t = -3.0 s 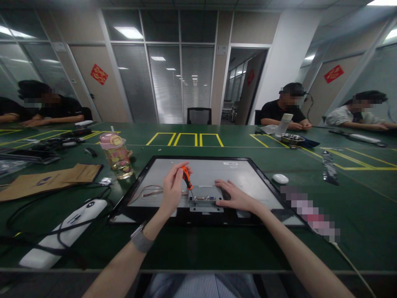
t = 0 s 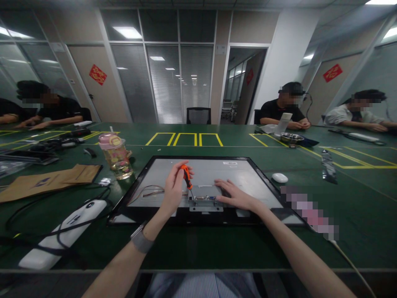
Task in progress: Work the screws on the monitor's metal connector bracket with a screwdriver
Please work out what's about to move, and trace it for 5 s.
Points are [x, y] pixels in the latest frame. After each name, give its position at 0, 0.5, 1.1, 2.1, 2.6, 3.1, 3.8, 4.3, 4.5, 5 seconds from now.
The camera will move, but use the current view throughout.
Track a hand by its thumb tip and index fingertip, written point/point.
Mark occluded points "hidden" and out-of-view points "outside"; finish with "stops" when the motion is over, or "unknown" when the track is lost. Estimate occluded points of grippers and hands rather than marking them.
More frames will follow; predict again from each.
orange and black screwdriver: [189, 183] [192, 184] [201, 184] [213, 186] stops
left hand: [182, 170]/[188, 162] [190, 175]/[193, 165] [198, 178]/[197, 171] [217, 174]/[217, 174] [209, 172]/[213, 169] [207, 172]/[211, 164] [214, 178]/[214, 172] [213, 177]/[215, 171] [209, 173]/[216, 168] [205, 172]/[213, 166]

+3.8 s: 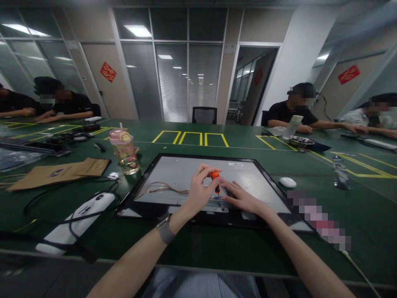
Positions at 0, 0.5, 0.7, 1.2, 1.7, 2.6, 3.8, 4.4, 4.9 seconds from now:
left hand: [221, 177]/[222, 171] [220, 177]/[222, 171] [216, 173]/[223, 168] [213, 171]/[220, 166] [217, 175]/[221, 168] [218, 174]/[219, 168] [211, 172]/[219, 165] [218, 177]/[221, 172] [218, 177]/[221, 172]

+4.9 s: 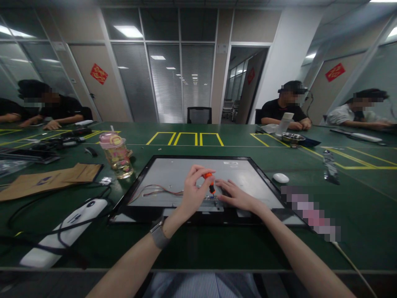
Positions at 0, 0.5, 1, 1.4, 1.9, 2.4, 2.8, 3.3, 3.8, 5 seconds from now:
left hand: [212, 177]/[214, 172] [206, 174]/[214, 169] [206, 174]/[214, 168] [208, 174]/[214, 167] [209, 176]/[214, 169] [208, 175]/[214, 168] [209, 176]/[215, 168] [210, 176]/[215, 169] [204, 174]/[213, 167] [209, 175]/[211, 169]

